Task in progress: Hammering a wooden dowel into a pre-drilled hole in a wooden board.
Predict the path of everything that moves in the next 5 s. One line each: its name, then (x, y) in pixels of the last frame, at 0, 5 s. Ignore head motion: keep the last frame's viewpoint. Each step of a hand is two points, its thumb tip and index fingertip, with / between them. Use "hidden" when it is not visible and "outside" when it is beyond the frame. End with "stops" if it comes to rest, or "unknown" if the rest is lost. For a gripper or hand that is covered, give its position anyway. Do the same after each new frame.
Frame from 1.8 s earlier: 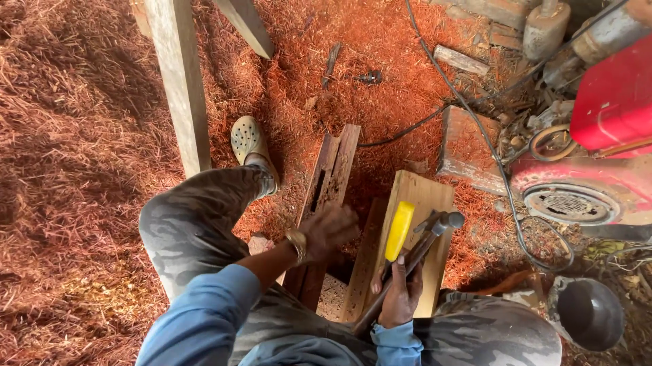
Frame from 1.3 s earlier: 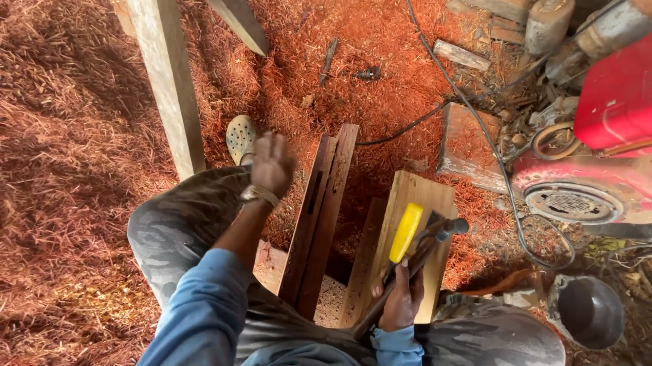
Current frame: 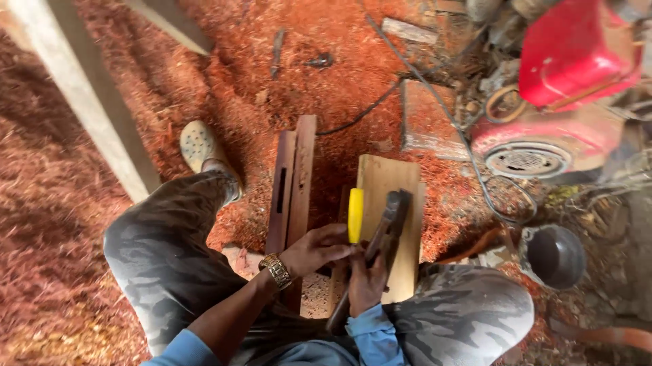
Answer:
claw hammer: (375, 246) (293, 244)
yellow-handled chisel: (356, 226) (348, 209)
left hand: (345, 254)/(355, 236) (320, 153)/(316, 125)

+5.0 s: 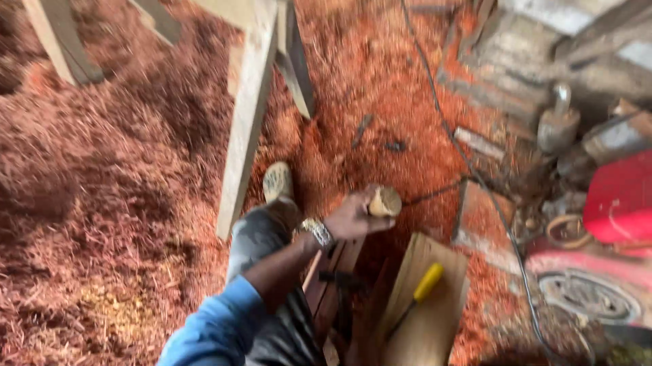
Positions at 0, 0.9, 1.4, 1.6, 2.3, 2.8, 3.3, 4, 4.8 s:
claw hammer: (343, 303) (388, 316) (388, 315) (386, 314) (389, 315) (400, 311) (395, 312) (377, 296) (371, 291)
round wooden dowel-like handle: (384, 203) (371, 240) (366, 249) (365, 252) (363, 252) (362, 251) (360, 251) (358, 254) (351, 252)
left hand: (391, 230)/(393, 206) (379, 265)/(378, 244) (372, 272)/(374, 253) (372, 274)/(373, 257) (368, 275)/(372, 253) (365, 272)/(371, 255) (363, 272)/(370, 250) (362, 269)/(368, 255) (360, 268)/(366, 258)

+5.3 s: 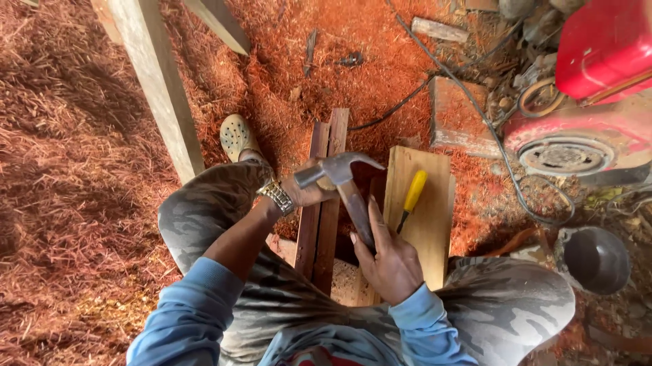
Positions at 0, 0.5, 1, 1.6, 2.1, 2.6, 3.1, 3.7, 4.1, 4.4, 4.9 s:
claw hammer: (354, 206) (367, 201) (370, 199) (357, 199) (362, 194) (364, 191) (369, 196) (371, 196) (364, 202) (396, 212) (387, 207)
round wooden dowel-like handle: (327, 181) (332, 172) (340, 175) (336, 174) (340, 169) (338, 169) (340, 175) (340, 170) (333, 151) (342, 179) (342, 157)
left hand: (341, 191)/(345, 180) (341, 188)/(342, 170) (342, 184)/(351, 166) (344, 172)/(355, 153) (349, 164)/(352, 160) (343, 174)/(350, 154) (339, 174)/(343, 159) (341, 163)/(345, 161) (337, 174)/(332, 156) (353, 196)/(346, 171) (357, 177)/(352, 161)
right hand: (356, 235)/(377, 195) (358, 231)/(381, 190) (359, 227)/(383, 187) (357, 227)/(375, 189) (363, 226)/(381, 188) (359, 224)/(379, 187) (362, 224)/(380, 192) (357, 220)/(377, 189) (358, 228)/(372, 212) (372, 223)/(391, 212) (366, 227)/(375, 224)

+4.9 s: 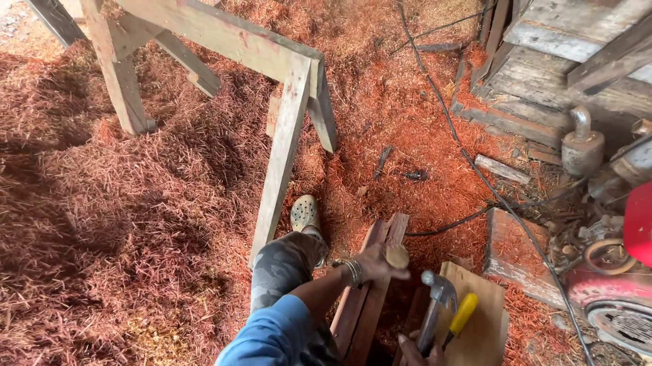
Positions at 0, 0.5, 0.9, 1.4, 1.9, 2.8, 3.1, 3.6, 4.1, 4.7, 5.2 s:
claw hammer: (430, 320) (440, 330) (445, 335) (447, 334) (444, 329) (433, 290) (425, 282) (428, 285) (434, 283) (451, 291) (442, 293)
round wooden dowel-like handle: (396, 257) (409, 250) (414, 244) (410, 243) (409, 243) (407, 243) (406, 251) (409, 252) (410, 249) (410, 248) (404, 248)
left hand: (407, 279)/(404, 263) (424, 275)/(406, 218) (429, 266)/(422, 248) (424, 262)/(418, 245) (421, 261)/(416, 249) (415, 261)/(414, 250) (420, 263)/(417, 258) (421, 259)/(423, 254) (413, 263)/(410, 255) (418, 264)/(424, 254) (416, 265)/(424, 254)
right hand: (405, 335)/(414, 336) (414, 338)/(420, 343) (419, 337)/(427, 342) (419, 337)/(428, 339) (419, 334)/(428, 335) (417, 307)/(432, 310) (417, 301)/(432, 303) (417, 307)/(432, 306) (422, 303)/(439, 301) (431, 300)/(450, 296) (425, 298)/(442, 296)

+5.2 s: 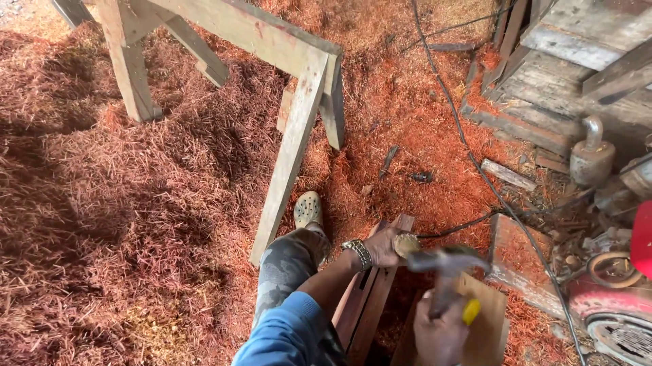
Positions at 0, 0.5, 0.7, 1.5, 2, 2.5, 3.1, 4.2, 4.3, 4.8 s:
claw hammer: (443, 292) (444, 289) (419, 280) (502, 296) (511, 287) (482, 313) (506, 325) (473, 296) (479, 296) (449, 290)
round wooden dowel-like handle: (405, 246) (395, 244) (390, 261) (394, 241) (394, 239) (405, 243) (409, 244) (409, 246) (412, 248) (404, 252)
left hand: (417, 264)/(425, 254) (402, 259)/(407, 250) (394, 275)/(398, 260) (403, 259)/(406, 244) (402, 256)/(407, 243) (411, 262)/(415, 230) (414, 264)/(407, 254) (416, 263)/(421, 255) (416, 265)/(422, 257) (410, 264)/(413, 257)
right hand: (426, 295)/(443, 294) (432, 291)/(445, 296) (411, 302)/(426, 301) (462, 284)/(476, 287) (456, 277)/(482, 273) (447, 309)/(463, 309) (469, 316)/(488, 315) (448, 302)/(465, 298) (451, 301)/(466, 299) (435, 307)/(450, 305)

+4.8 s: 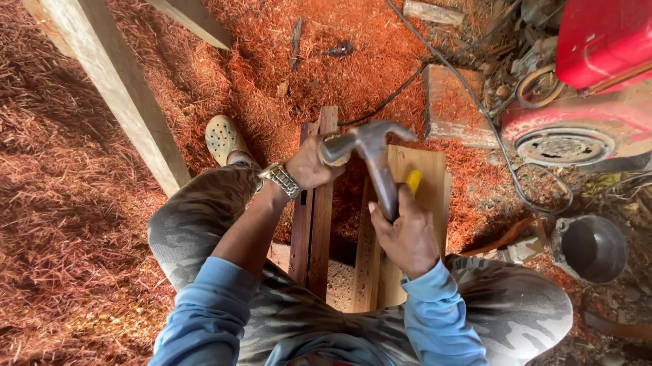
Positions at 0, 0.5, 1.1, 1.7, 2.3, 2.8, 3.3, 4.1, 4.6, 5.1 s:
claw hammer: (383, 181) (381, 181) (353, 186) (357, 181) (369, 175) (360, 171) (351, 176) (388, 194) (404, 214) (420, 217)
round wooden dowel-like handle: (333, 151) (325, 149) (323, 163) (321, 162) (317, 157) (313, 158) (317, 158) (322, 204) (339, 156) (338, 156)
left hand: (344, 162)/(345, 154) (334, 157)/(339, 149) (309, 141)/(323, 154) (321, 148)/(326, 147) (324, 165)/(326, 157) (326, 158)/(332, 143) (316, 157)/(325, 147) (327, 195)/(332, 179) (357, 175)/(350, 160) (358, 176)/(350, 162)
right hand: (373, 204)/(387, 196) (367, 203)/(382, 195) (358, 209)/(370, 198) (360, 206)/(376, 199) (355, 200)/(375, 192) (351, 198)/(371, 186) (345, 206)/(361, 200) (364, 216)/(374, 208) (376, 231)/(387, 221) (391, 231)/(402, 219)

